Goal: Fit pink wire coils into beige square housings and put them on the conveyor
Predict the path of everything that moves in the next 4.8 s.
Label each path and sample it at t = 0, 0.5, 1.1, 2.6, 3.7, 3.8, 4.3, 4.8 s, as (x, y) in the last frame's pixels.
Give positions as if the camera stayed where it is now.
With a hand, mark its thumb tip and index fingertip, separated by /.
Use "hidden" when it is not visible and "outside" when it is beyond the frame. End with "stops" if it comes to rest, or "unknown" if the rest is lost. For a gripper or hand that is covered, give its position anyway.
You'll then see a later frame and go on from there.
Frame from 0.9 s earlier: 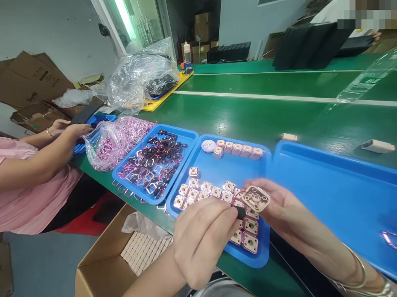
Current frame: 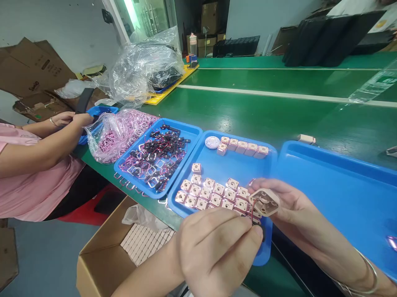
beige square housing: (265, 202) (267, 204) (265, 203) (257, 206) (251, 204) (245, 187) (267, 154) (284, 128)
black insert with pink wires: (255, 221) (260, 217) (264, 222) (251, 207) (243, 203) (238, 186) hidden hidden
left hand: (250, 242)/(260, 232) (262, 241)/(272, 239) (268, 247)/(276, 244) (249, 205)/(254, 200) (252, 203)/(230, 182) (234, 188)/(222, 172) (173, 182)/(165, 174) (163, 167)/(161, 158)
right hand: (269, 206)/(257, 184) (268, 207)/(256, 185) (264, 207)/(254, 186) (261, 211)/(253, 192) (254, 209)/(240, 190) (247, 181)/(235, 172) (249, 121)/(248, 117) unknown

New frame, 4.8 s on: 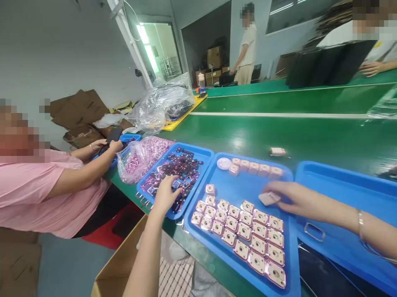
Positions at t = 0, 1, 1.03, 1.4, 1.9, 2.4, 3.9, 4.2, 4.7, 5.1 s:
beige square housing: (272, 203) (269, 196) (270, 196) (279, 207) (288, 213) (283, 211) (285, 219) (285, 219) (281, 208) (283, 210)
black insert with pink wires: hidden (178, 157) (181, 157) (267, 193) (282, 205) (271, 200) (288, 210) (289, 210) (295, 226) (279, 210)
left hand: (180, 187)/(178, 178) (181, 162)/(176, 156) (184, 163)/(179, 157) (256, 201)/(266, 190) (268, 212)/(278, 200) (258, 206)/(265, 195) (277, 216)/(281, 206) (275, 215)/(282, 205) (284, 230)/(288, 219) (272, 217)/(272, 206)

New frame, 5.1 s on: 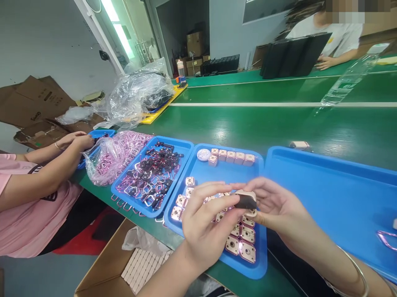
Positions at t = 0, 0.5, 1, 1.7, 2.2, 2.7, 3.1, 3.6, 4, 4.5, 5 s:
beige square housing: (247, 203) (245, 206) (243, 203) (241, 205) (241, 205) (272, 131) (307, 134) stops
beige square housing: (249, 159) (249, 159) (249, 159) (249, 159) (249, 159) (249, 159) (239, 156) (252, 161) (245, 182) (246, 187) (242, 190)
black insert with pink wires: (246, 201) (241, 202) (243, 201) (237, 205) (234, 206) hidden hidden hidden hidden hidden hidden
left hand: (241, 208)/(239, 199) (241, 206)/(237, 197) (239, 206)/(237, 201) (235, 201)/(240, 201) (238, 204)/(237, 202) (170, 186)/(171, 181) (151, 188)/(148, 180) (149, 178)/(148, 181) (152, 171)/(149, 170) (159, 168)/(155, 169) (228, 205)/(234, 193)
right hand: (243, 211)/(245, 195) (240, 212)/(244, 196) (239, 210)/(244, 196) (242, 210)/(239, 196) (235, 213)/(237, 198) (268, 132)/(279, 136) (236, 153)/(236, 148) (250, 167)/(245, 160) (245, 188)/(242, 179) (243, 193)/(240, 182) (244, 195)/(241, 183)

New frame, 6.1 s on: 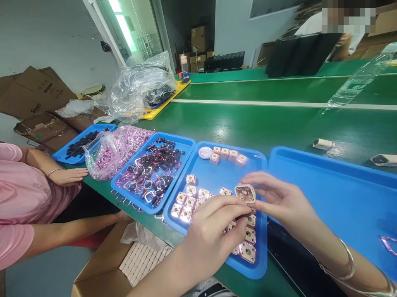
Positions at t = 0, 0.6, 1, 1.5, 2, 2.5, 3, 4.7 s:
beige square housing: (245, 194) (245, 195) (243, 198) (243, 204) (243, 205) (243, 204) (246, 204) hidden
black insert with pink wires: (247, 211) (241, 195) (239, 194) (239, 203) (241, 204) (240, 202) hidden hidden
left hand: (245, 220)/(256, 214) (239, 207)/(255, 204) (235, 204)/(250, 200) (243, 209)/(240, 204) (247, 208)/(244, 206) (245, 203)/(242, 203) (235, 197)/(237, 197) (151, 197)/(151, 191)
right hand: (246, 199)/(243, 184) (246, 200)/(243, 188) (243, 207)/(240, 191) (244, 211)/(239, 194) (243, 213)/(240, 195) (242, 206)/(238, 196) (237, 218)/(238, 192) unknown

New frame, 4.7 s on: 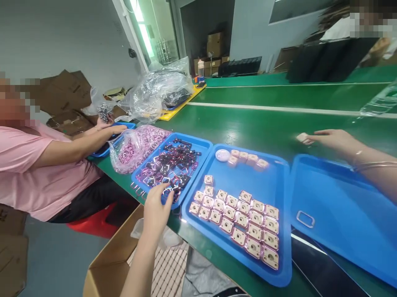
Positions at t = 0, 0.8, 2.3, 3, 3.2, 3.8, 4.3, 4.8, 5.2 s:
beige square housing: (246, 196) (256, 189) (259, 195) (269, 196) (273, 197) (276, 199) (276, 202) (274, 203) (265, 202)
black insert with pink wires: hidden hidden (171, 164) (259, 200) (265, 199) (270, 197) (267, 198) (274, 197) (268, 197)
left hand: (171, 191)/(170, 185) (172, 174)/(170, 173) (173, 157)/(171, 158) (260, 204)/(260, 201) (269, 205)/(263, 204) (282, 202)/(265, 204) (270, 200)/(259, 205) (270, 200)/(281, 196) (263, 197)/(265, 195)

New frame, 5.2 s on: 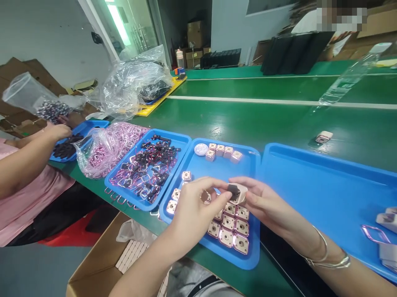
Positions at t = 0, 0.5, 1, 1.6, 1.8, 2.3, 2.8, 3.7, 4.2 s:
beige square housing: (238, 194) (235, 196) (235, 196) (236, 199) (248, 148) (281, 126) stops
beige square housing: (237, 156) (237, 156) (237, 156) (237, 156) (237, 156) (237, 156) (239, 160) (248, 179) (246, 174)
black insert with pink wires: (233, 192) (232, 194) (234, 196) (234, 196) (244, 146) hidden hidden hidden hidden
black insert with pink wires: hidden hidden hidden hidden hidden hidden hidden (165, 169) (205, 192)
left hand: (229, 193)/(231, 191) (228, 192)/(240, 180) (229, 194)/(238, 194) (193, 180)/(201, 183) (163, 193)/(167, 193) (140, 193)/(141, 187) (160, 161)/(158, 156) (169, 156)/(169, 159) (222, 204)/(215, 170)
right hand: (243, 192)/(229, 181) (239, 192)/(225, 182) (239, 193)/(225, 186) (236, 197)/(221, 187) (250, 149)/(245, 146) (235, 142)/(233, 141) (238, 163)/(235, 161) (247, 186)/(245, 172) (244, 181)/(244, 168)

